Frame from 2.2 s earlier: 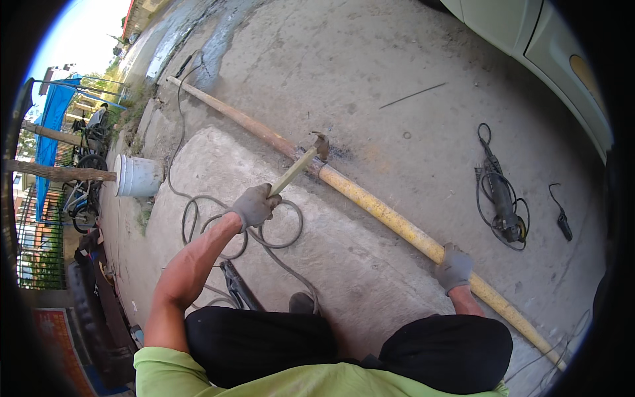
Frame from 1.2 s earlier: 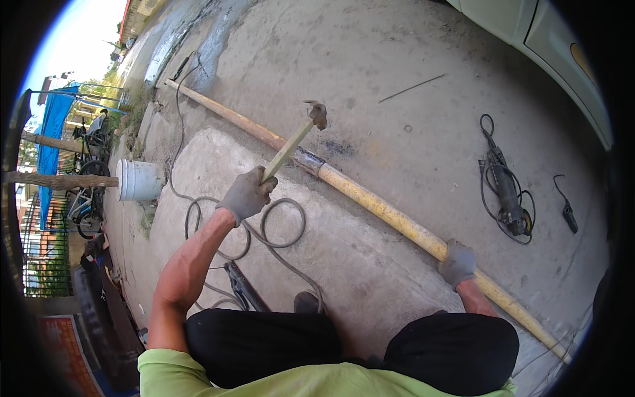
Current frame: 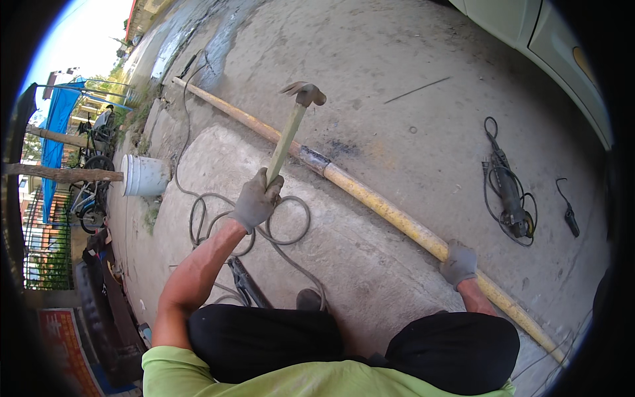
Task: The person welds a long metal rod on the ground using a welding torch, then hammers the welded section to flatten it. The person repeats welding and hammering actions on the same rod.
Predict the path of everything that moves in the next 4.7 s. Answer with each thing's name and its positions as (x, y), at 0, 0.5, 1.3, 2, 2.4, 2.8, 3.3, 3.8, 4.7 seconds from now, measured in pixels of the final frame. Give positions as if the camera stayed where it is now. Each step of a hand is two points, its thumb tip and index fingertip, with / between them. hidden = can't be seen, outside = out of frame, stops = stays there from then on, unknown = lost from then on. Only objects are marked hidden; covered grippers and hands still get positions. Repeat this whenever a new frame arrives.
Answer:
claw hammer with pale handle: (287, 138) (279, 145) (277, 132) (279, 166) (277, 145) (266, 145) (292, 144) (286, 145) (270, 151)
left hand: (278, 186)/(274, 188) (274, 188)/(270, 188) (272, 175)/(269, 179) (269, 196)/(262, 195) (274, 190)/(271, 191) (266, 188)/(265, 191) (282, 190)/(278, 191) (277, 191)/(274, 191) (266, 192)/(263, 196)

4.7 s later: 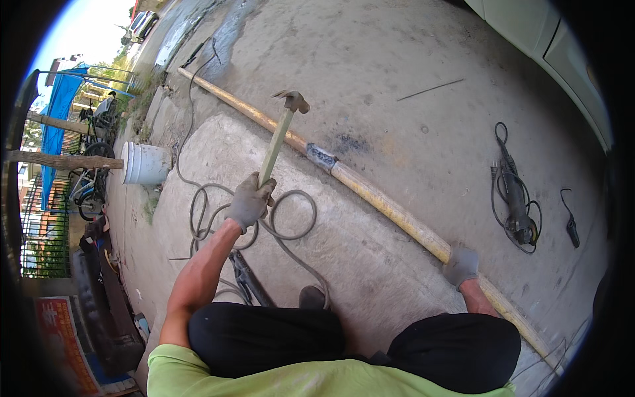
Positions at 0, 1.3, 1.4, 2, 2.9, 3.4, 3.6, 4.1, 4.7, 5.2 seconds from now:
claw hammer with pale handle: (278, 142) (298, 235) (302, 247) (305, 259) (308, 153) (303, 156) (303, 186) (304, 183) (316, 170) (299, 179)
left hand: (273, 184)/(269, 188) (294, 265)/(292, 271) (298, 276)/(296, 282) (303, 289)/(302, 289) (290, 201)/(284, 191) (289, 202)/(283, 192) (282, 215)/(278, 207) (286, 209)/(281, 202) (291, 202)/(285, 195) (286, 214)/(282, 212)

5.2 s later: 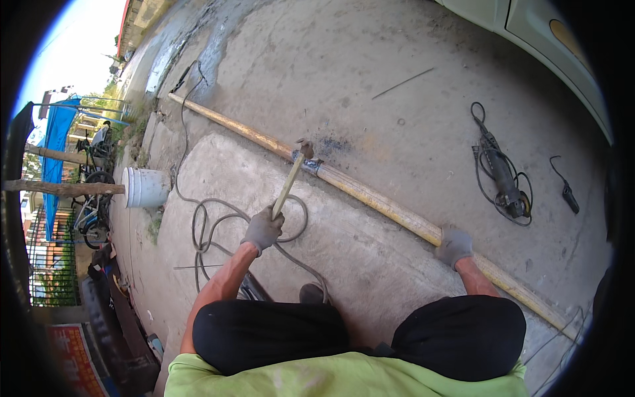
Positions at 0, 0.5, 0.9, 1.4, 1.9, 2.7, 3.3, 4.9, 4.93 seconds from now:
claw hammer with pale handle: (289, 184) (279, 186) (278, 187) (273, 181) (285, 214) (323, 266) (326, 264) (315, 249) (315, 249)
long rusty yellow metal pipe: (309, 165) (310, 164) (310, 164) (307, 163) (307, 161) (308, 164) (313, 156) (307, 151) (308, 152)
left hand: (279, 218)/(277, 216) (277, 220)/(274, 221) (277, 216)/(274, 216) (277, 212)/(273, 213) (291, 249)/(291, 253) (318, 302)/(323, 295) (317, 299)/(323, 293) (395, 222)/(407, 194) (401, 221)/(412, 195)
right hand: (436, 246)/(442, 234) (437, 248)/(443, 235) (438, 246)/(443, 235) (439, 247)/(443, 233) (440, 246)/(442, 235) (441, 248)/(446, 233) (447, 247)/(448, 231) stops

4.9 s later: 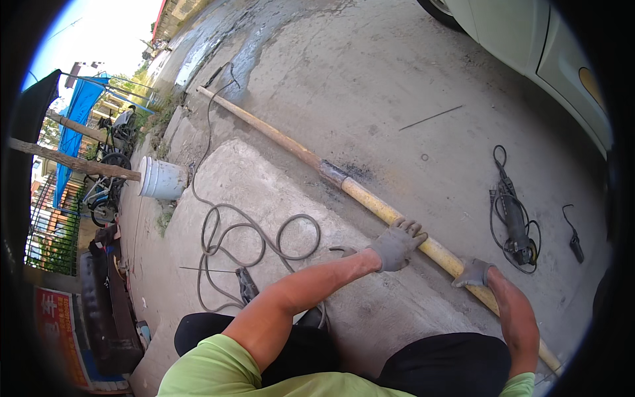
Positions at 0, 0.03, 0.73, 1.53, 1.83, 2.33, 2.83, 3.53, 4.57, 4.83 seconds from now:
long rusty yellow metal pipe: (333, 174) (335, 175) (340, 178) (340, 174) (349, 177) (345, 178) (335, 177) stops
black welding electrode holder with rod: (248, 289) (248, 289) (248, 289) (248, 289) (248, 289) (248, 289) (248, 289) (254, 295) (227, 246) (260, 200)
left hand: (408, 257)/(424, 231) (414, 257)/(429, 233) (424, 254)/(429, 249) (271, 181)/(291, 169) (244, 381)/outside (249, 385)/outside outside (265, 294)/(248, 292) (228, 261)/(238, 254) (256, 202)/(268, 209)

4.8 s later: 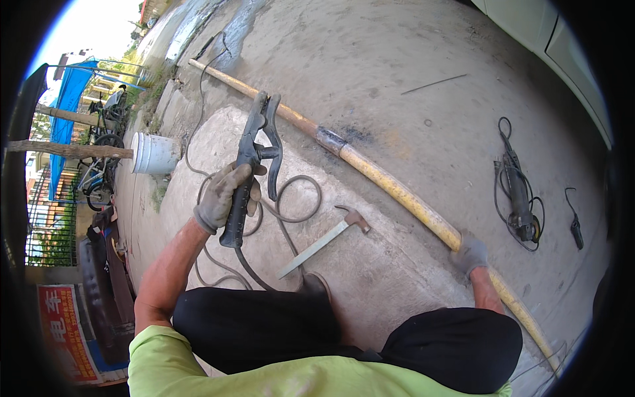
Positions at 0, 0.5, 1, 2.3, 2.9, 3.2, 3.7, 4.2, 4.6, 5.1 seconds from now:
black welding electrode holder with rod: (250, 164) (272, 154) (285, 147) (282, 143) (283, 149) (285, 154) (262, 199) (257, 253) (256, 256) (276, 262)
left hand: (245, 166)/(259, 173) (268, 155)/(287, 162) (284, 139)/(301, 153) (278, 136)/(301, 152) (281, 142)/(303, 158) (281, 149)/(300, 163) (272, 210)/(264, 208) (265, 266)/(255, 264) (261, 277)/(250, 277) (206, 300)/(216, 304)
right hand: (455, 249)/(460, 234) (454, 251)/(458, 236) (454, 250)/(458, 236) (452, 252)/(458, 236) (453, 252)/(459, 237) (453, 252)/(460, 236) (452, 251)/(458, 236) (457, 259)/(466, 239) (476, 242)/(479, 223) (503, 304)/(511, 281)

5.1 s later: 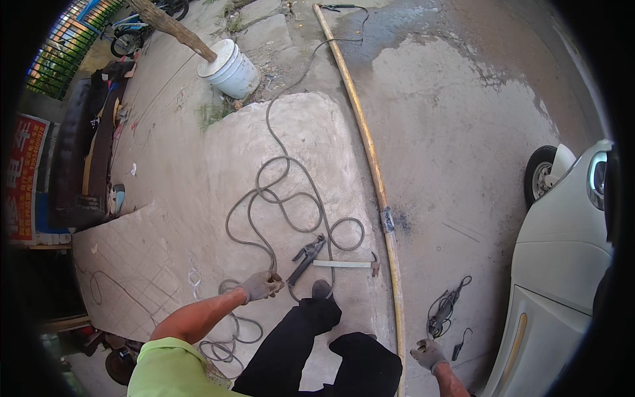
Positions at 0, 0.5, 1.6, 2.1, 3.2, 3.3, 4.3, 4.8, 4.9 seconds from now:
long rusty yellow metal pipe: (387, 220) (387, 220) (387, 220) (387, 220) (387, 220) (387, 220) (314, 12) stops
dark grey welding ground clamp: (337, 7) (337, 7) (337, 7) (337, 7) (337, 7) (337, 7) (336, 7) outside outside
left hand: (282, 284)/(278, 283) (235, 326)/(236, 330) (368, 126)/(370, 138) (336, 20)/(336, 28) outside outside (327, 15)/(323, 21) stops
right hand: (413, 352)/(419, 347) (453, 337)/(452, 343) (504, 101)/(505, 107) (469, 36)/(471, 39) outside outside (351, 9)/(353, 11) outside outside

